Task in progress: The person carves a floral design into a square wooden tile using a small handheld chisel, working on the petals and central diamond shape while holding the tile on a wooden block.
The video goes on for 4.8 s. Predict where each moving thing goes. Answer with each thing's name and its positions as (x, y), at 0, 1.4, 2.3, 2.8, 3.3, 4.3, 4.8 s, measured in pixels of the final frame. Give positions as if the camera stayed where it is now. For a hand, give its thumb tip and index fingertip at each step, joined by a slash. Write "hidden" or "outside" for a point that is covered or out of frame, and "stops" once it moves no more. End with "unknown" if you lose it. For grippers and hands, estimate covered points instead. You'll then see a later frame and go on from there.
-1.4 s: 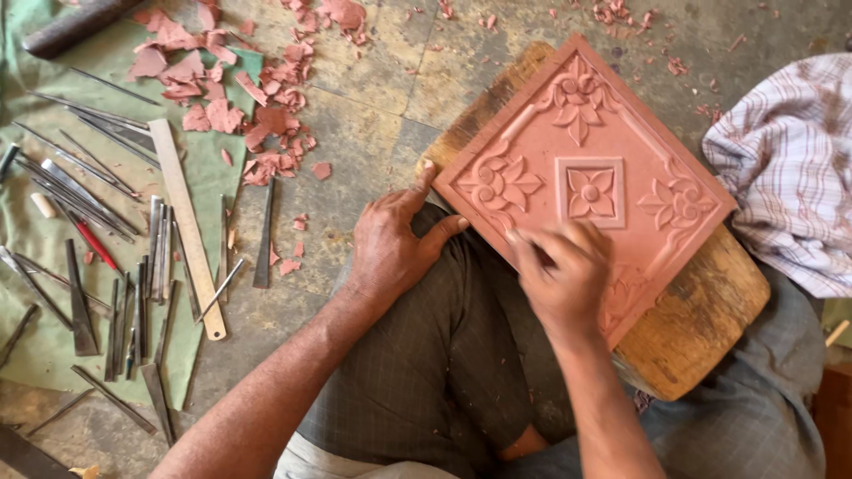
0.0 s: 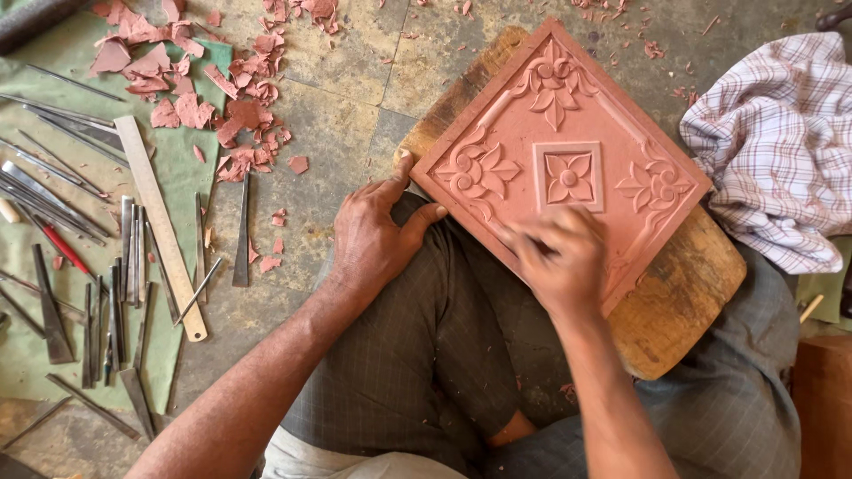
small gray handheld finishing tool: (528, 239) (513, 235) (520, 236) (536, 256) (515, 232) (587, 286) (529, 243)
right hand: (513, 231)/(518, 225) (513, 240)/(522, 238) (509, 236)/(522, 238) (503, 228)/(513, 226) (499, 225)/(507, 219) (573, 275)/(584, 270) (522, 245)/(530, 241)

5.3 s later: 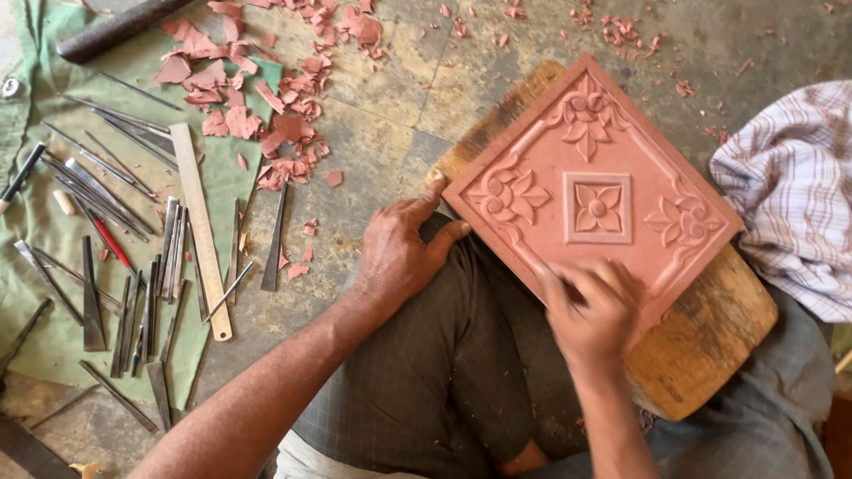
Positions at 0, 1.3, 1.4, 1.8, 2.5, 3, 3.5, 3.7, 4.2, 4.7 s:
small gray handheld finishing tool: (560, 281) (540, 256) (535, 251) (537, 252) (616, 312) (572, 296) (552, 291) (531, 266) (528, 266) (545, 280)
right hand: (533, 249)/(539, 244) (525, 250)/(535, 246) (526, 254)/(537, 252) (532, 256)/(540, 254) (598, 293)/(605, 292) (571, 295)/(573, 284) (547, 277)/(540, 264) (547, 278)/(537, 263) (539, 274)/(528, 254) (548, 272)/(535, 252)

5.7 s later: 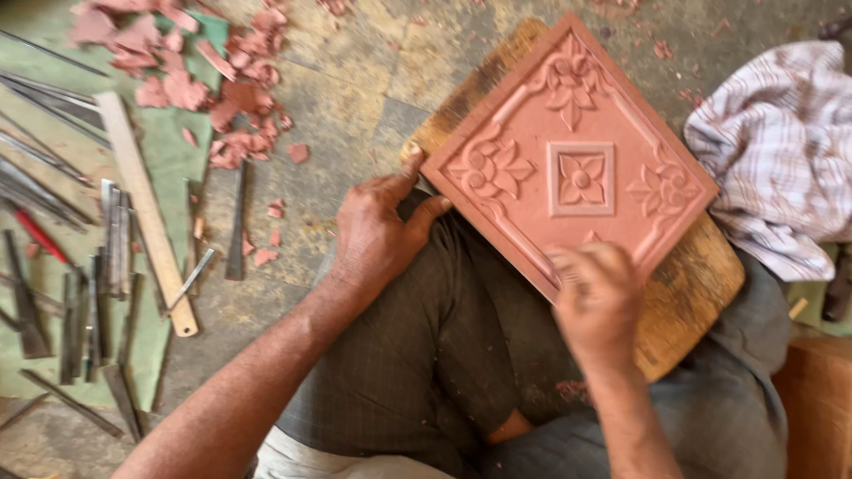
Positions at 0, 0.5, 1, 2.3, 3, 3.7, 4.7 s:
small gray handheld finishing tool: (559, 269) (556, 282) (542, 269) (541, 268) (547, 268) (503, 228) (534, 252)
right hand: (560, 252)/(555, 246) (562, 276)/(553, 264) (560, 288)/(543, 266) (561, 276)/(548, 261) (562, 275)/(550, 261) (528, 240)/(515, 229) (528, 238)/(518, 228)

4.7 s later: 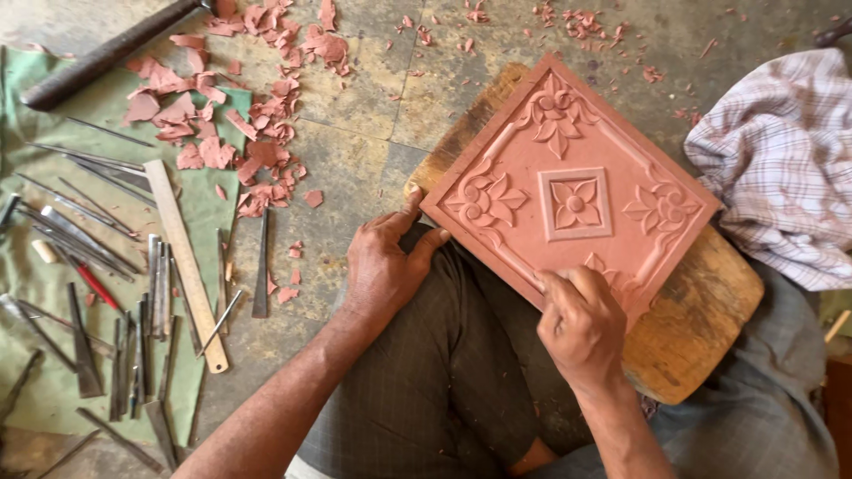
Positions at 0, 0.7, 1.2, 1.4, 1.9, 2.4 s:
small gray handheld finishing tool: (546, 282) (526, 264) (559, 289) (656, 358) (712, 213) (690, 211)
left hand: (443, 236)/(415, 190) (443, 232)/(414, 189) (444, 230)/(417, 187) (469, 234)/(441, 181) (563, 334)/(564, 305) (507, 335)/(501, 325)
right hand: (539, 269)/(528, 260) (532, 262)/(521, 251) (575, 305)/(563, 291) (659, 355)/(656, 349) (719, 218)/(715, 216) (698, 214)/(691, 216)

